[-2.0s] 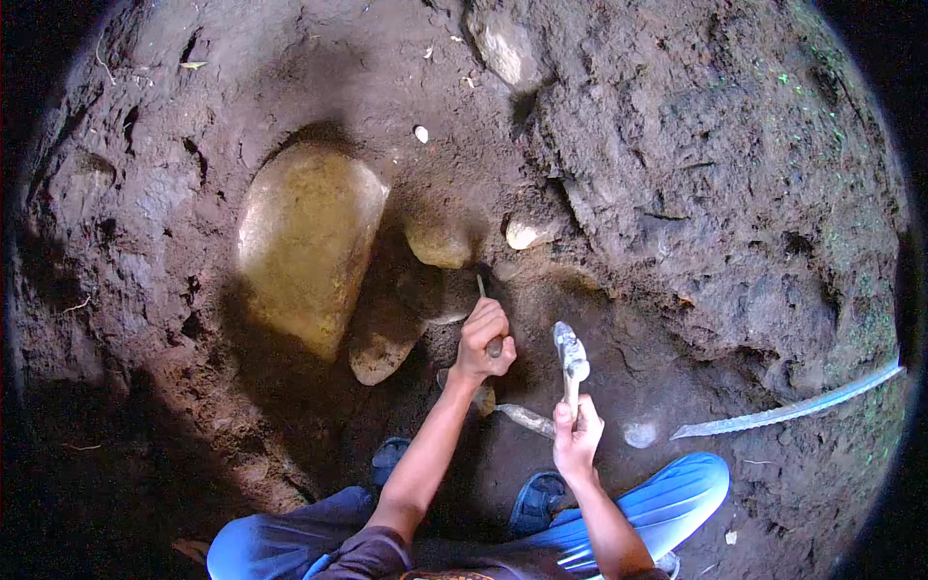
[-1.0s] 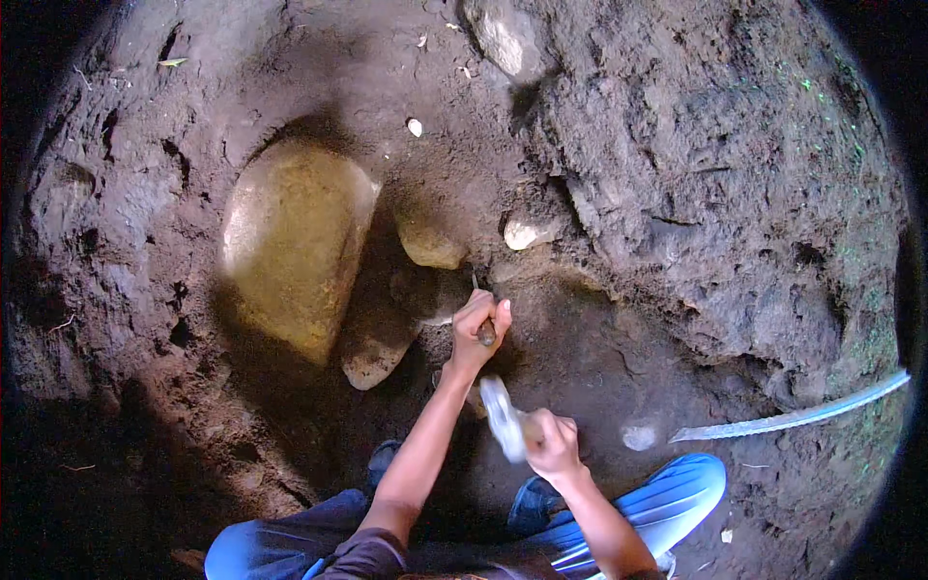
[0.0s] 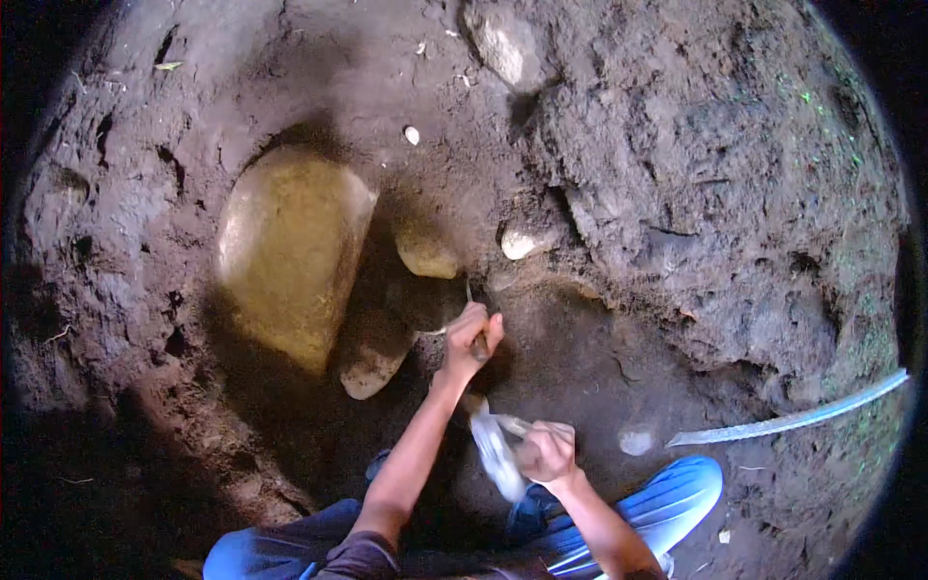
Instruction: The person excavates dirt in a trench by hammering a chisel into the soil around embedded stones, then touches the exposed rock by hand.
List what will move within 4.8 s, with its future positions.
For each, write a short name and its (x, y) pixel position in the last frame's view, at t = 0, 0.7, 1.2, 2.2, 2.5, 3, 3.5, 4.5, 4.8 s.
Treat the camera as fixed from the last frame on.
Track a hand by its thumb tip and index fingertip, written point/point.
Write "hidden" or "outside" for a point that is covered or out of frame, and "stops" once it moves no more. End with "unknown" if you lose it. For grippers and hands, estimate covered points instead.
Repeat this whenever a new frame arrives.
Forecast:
claw hammer with pale wooden handle: (510, 451) (501, 394) (509, 397) (504, 399) (506, 404) (499, 403) (498, 410) (504, 397) (544, 369)
left hand: (498, 311)/(484, 332) (512, 324)/(493, 340) (497, 312)/(482, 330) (497, 309)/(483, 329) (496, 319)/(482, 339) (491, 317)/(476, 336) (496, 312)/(480, 329) (500, 319)/(485, 334) (505, 321)/(486, 332)
right hand: (519, 438)/(529, 440) (519, 411)/(540, 404) (530, 409)/(544, 409) (528, 413)/(537, 407) (517, 423)/(533, 409) (517, 419)/(532, 411) (516, 426)/(535, 414) (525, 410)/(540, 409) (540, 390)/(555, 392)

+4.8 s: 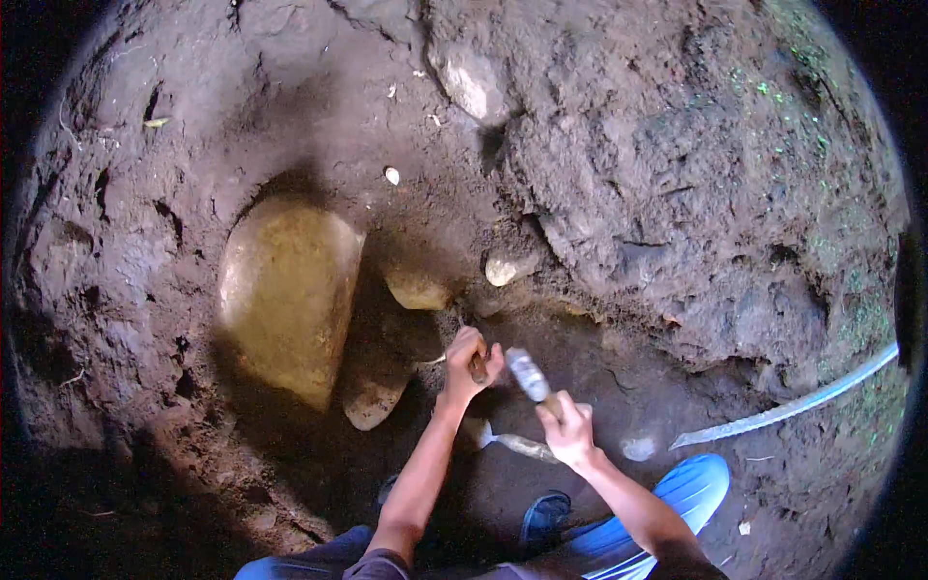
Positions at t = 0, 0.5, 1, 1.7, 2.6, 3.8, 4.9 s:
claw hammer with pale wooden handle: (538, 387) (533, 402) (552, 393) (557, 388) (560, 381) (527, 434) (516, 425)
thin chisel with brown wooden handle: (473, 354) (471, 340) (496, 311) (462, 383) (451, 378) (454, 359) (451, 366)
left hand: (496, 344)/(478, 356) (484, 329)/(482, 345) (502, 287)/(507, 312) (481, 375)/(465, 383) (475, 389)/(461, 378) (488, 382)/(461, 391) (485, 385)/(457, 386)
right hand: (536, 408)/(551, 407) (537, 415)/(552, 407) (550, 404)/(564, 401) (552, 407)/(565, 406) (569, 403)/(581, 396) (506, 465)/(513, 472) (498, 452)/(504, 459)

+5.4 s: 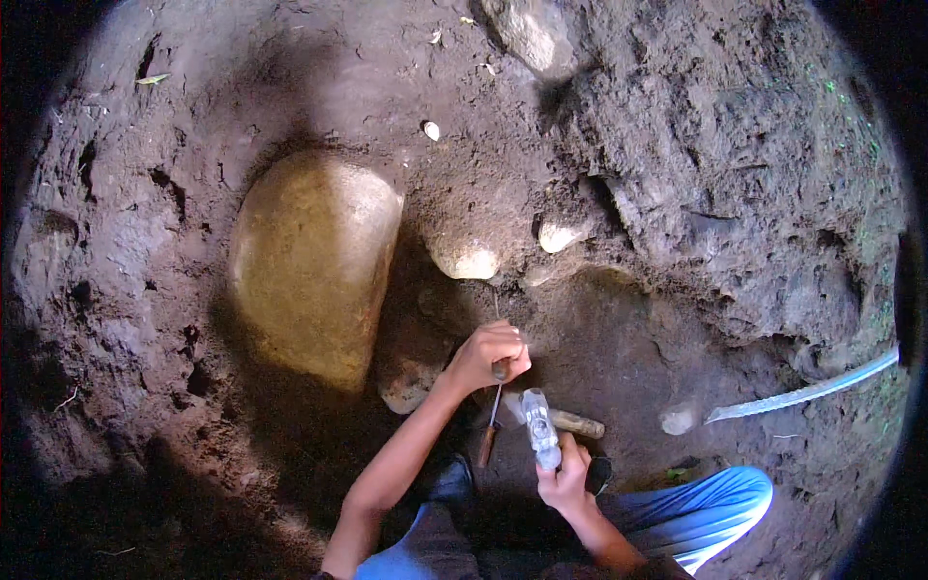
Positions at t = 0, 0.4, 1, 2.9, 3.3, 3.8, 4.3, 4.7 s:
claw hammer with pale wooden handle: (544, 436) (562, 479) (553, 443) (525, 494) (526, 447) (554, 476) (550, 441) (519, 418)
right hand: (530, 454)/(546, 445) (553, 459)/(558, 457) (549, 458)/(557, 446) (513, 467)/(528, 458) (523, 446)/(536, 445) (530, 445)/(545, 445) (531, 444)/(544, 441) (514, 439)/(531, 436)

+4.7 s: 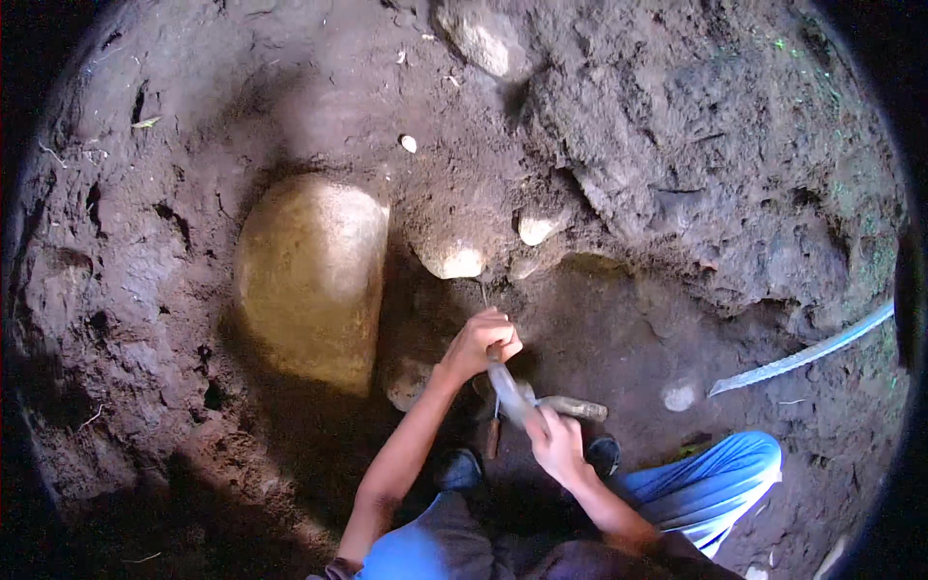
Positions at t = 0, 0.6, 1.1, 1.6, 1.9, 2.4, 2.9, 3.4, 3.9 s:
claw hammer with pale wooden handle: (521, 405) (509, 404) (516, 402) (597, 394) (583, 380) (587, 371) (574, 378) (570, 368) (560, 370)
thin chisel with brown wooden handle: (490, 322) (488, 325) (489, 326) (492, 320) (482, 319) (480, 325) (474, 329) (483, 325) (468, 327)
left hand: (515, 339)/(494, 344) (519, 342)/(501, 346) (516, 343)/(495, 345) (514, 349)/(499, 345) (498, 342)/(477, 323) (487, 336)/(474, 337) (480, 342)/(468, 344) (484, 341)/(473, 335) (469, 338)/(460, 339)
right hand: (518, 425)/(534, 421) (521, 434)/(536, 430) (526, 426)/(542, 422) (575, 410)/(582, 414) (574, 403)/(585, 408) (579, 397)/(580, 413) (567, 405)/(572, 412) (565, 397)/(566, 415) (556, 400)/(558, 417)

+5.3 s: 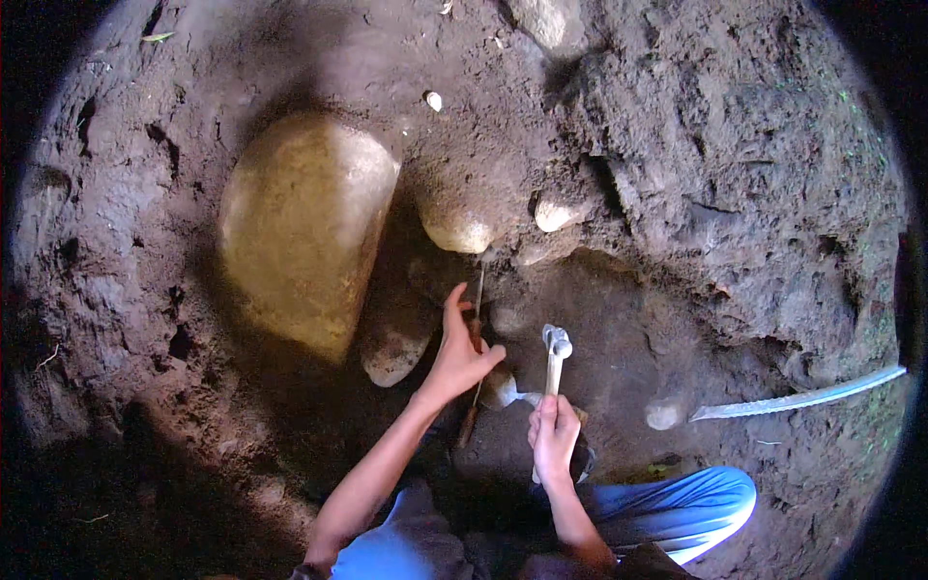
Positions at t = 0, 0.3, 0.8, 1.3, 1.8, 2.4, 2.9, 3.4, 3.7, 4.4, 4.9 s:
claw hammer with pale wooden handle: (555, 365) (558, 363) (564, 364) (530, 408) (519, 402) (512, 413) (515, 404) (562, 418) (567, 394) (547, 395) (559, 384)
left hand: (495, 345)/(462, 290) (485, 360)/(498, 316) (505, 346)/(497, 332) (518, 335)/(500, 336) (520, 331)/(503, 334) (514, 328)/(498, 331) (511, 345)/(496, 342) (516, 368)/(498, 337) (500, 328)/(478, 312) (488, 324)/(481, 333) (471, 327)/(464, 333)
right hand: (547, 396)/(535, 411) (549, 395)/(538, 411) (557, 395)/(546, 413) (534, 435)/(549, 419) (528, 439)/(548, 418) (521, 442)/(542, 424) (523, 434)/(543, 418) (551, 433)/(573, 418) (561, 417)/(582, 408) (545, 418)/(561, 410) (557, 409)/(569, 408)

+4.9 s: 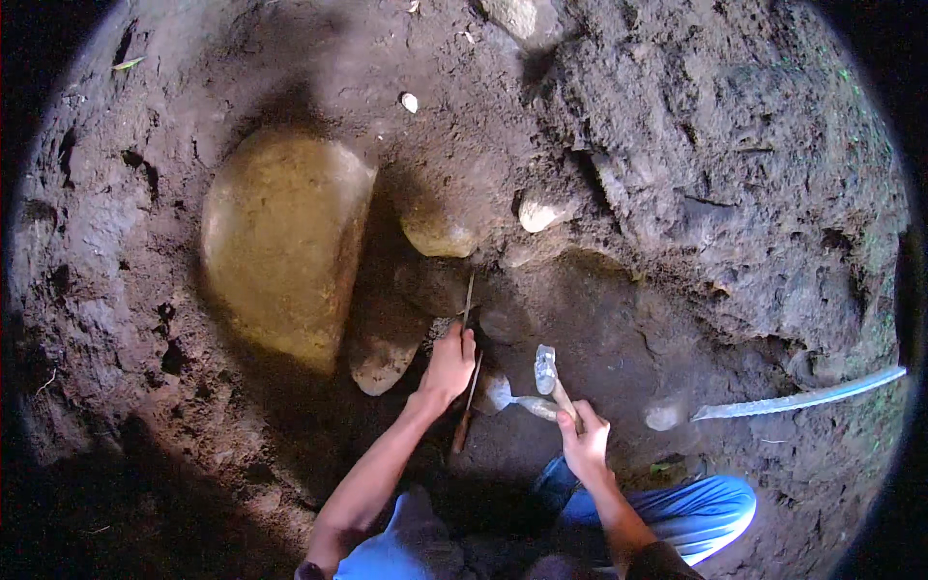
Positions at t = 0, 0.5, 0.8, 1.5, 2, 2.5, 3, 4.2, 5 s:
claw hammer with pale wooden handle: (555, 387) (582, 362) (565, 363) (554, 363) (558, 365) (557, 365) (557, 372) (522, 394) (551, 451)
thin chisel with brown wooden handle: (465, 322) (475, 327) (463, 307) (457, 308) (498, 308) (493, 303) (489, 300) (490, 300) (496, 296)
left hand: (464, 331)/(457, 337) (474, 351)/(464, 347) (470, 340)/(453, 305) (461, 326)/(461, 295) (492, 337)/(505, 311) (498, 325)/(494, 307) (474, 328)/(497, 292) (483, 331)/(501, 300) (485, 324)/(501, 297)
right hand: (553, 413)/(567, 412) (580, 391)/(574, 404) (572, 394)/(566, 406) (560, 397)/(557, 404) (563, 399)/(560, 406) (563, 400)/(559, 408) (551, 402)/(561, 403) (524, 420)/(541, 409) (525, 421)/(546, 408)

